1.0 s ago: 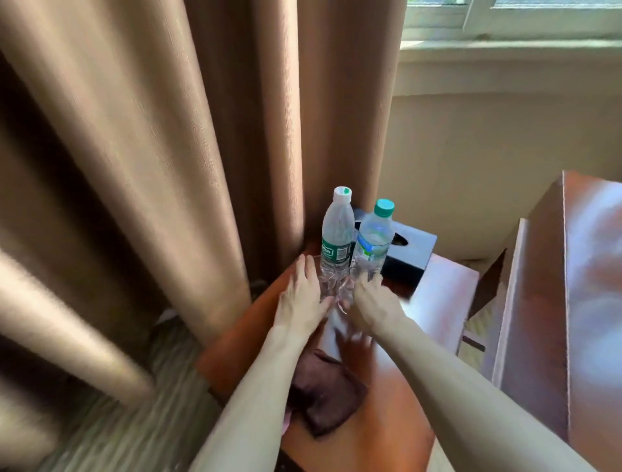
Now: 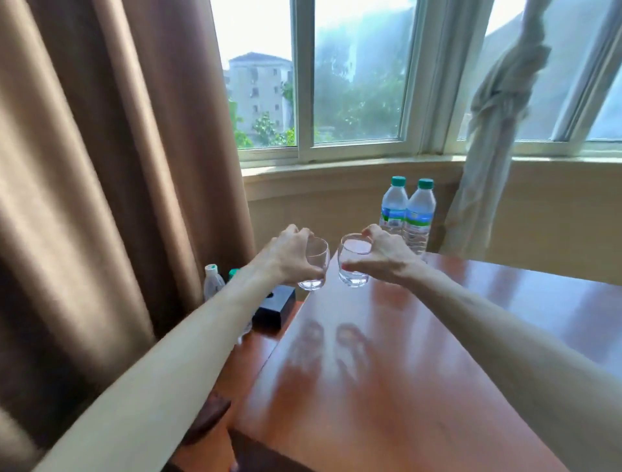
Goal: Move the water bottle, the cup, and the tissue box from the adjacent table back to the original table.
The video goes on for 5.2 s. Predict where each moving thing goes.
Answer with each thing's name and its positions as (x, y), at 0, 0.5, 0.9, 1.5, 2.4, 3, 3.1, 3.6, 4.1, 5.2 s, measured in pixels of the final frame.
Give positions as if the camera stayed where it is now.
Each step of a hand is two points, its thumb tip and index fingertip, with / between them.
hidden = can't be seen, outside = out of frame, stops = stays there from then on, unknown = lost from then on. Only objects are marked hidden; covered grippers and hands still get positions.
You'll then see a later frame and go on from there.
clear drinking glass: (313, 264) (386, 285) (384, 275) (386, 259) (382, 262) stops
clear drinking glass: (354, 261) (417, 291) (414, 283) (414, 266) stops
white-capped water bottle with green label: (217, 297) (217, 297) (217, 297) (217, 297) (217, 297) (211, 282) (216, 262) (344, 231) (389, 271) (389, 249)
green-capped water bottle with blue label: (239, 301) (239, 301) (239, 301) (239, 301) (239, 301) (242, 276) (251, 253) (386, 224) (433, 281) (425, 255)
left hand: (326, 275)/(314, 240) (400, 292)/(382, 263) (397, 286)/(372, 257) (400, 267)/(374, 241) (202, 323)/(191, 311) (224, 294)/(205, 282) (229, 275)/(210, 258) (361, 251)/(336, 223) (408, 290)/(375, 261) (398, 281)/(375, 259)
right hand: (345, 263)/(362, 241) (408, 294)/(429, 271) (401, 290)/(429, 274) (401, 269)/(432, 264) (225, 316)/(243, 301) (233, 274)/(250, 272) (238, 250)/(257, 248) (366, 217)/(389, 212) (413, 276)/(436, 272) (409, 293)/(429, 286)

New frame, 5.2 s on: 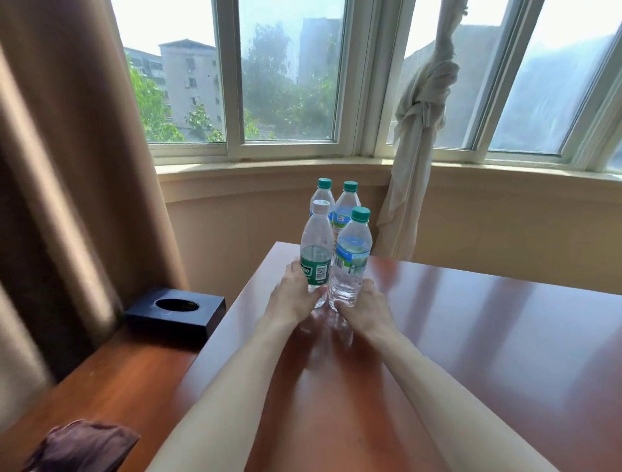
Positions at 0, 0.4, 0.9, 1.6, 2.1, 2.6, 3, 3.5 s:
black tissue box: (177, 313) (177, 313) (177, 313) (161, 292) (201, 311) (458, 396) (464, 348) (423, 275)
left hand: (326, 287)/(304, 265) (217, 317)/(220, 302) (156, 326)/(162, 301) (142, 311)/(149, 286) (168, 348)/(183, 289) (466, 453)/(445, 388) (453, 391)/(442, 343) (414, 287)/(407, 257)
right hand: (337, 299)/(356, 290) (258, 342)/(267, 319) (166, 325)/(177, 303) (167, 304)/(171, 290) (218, 333)/(209, 295) (496, 435)/(466, 384) (503, 411)/(506, 362) (440, 288)/(444, 263)

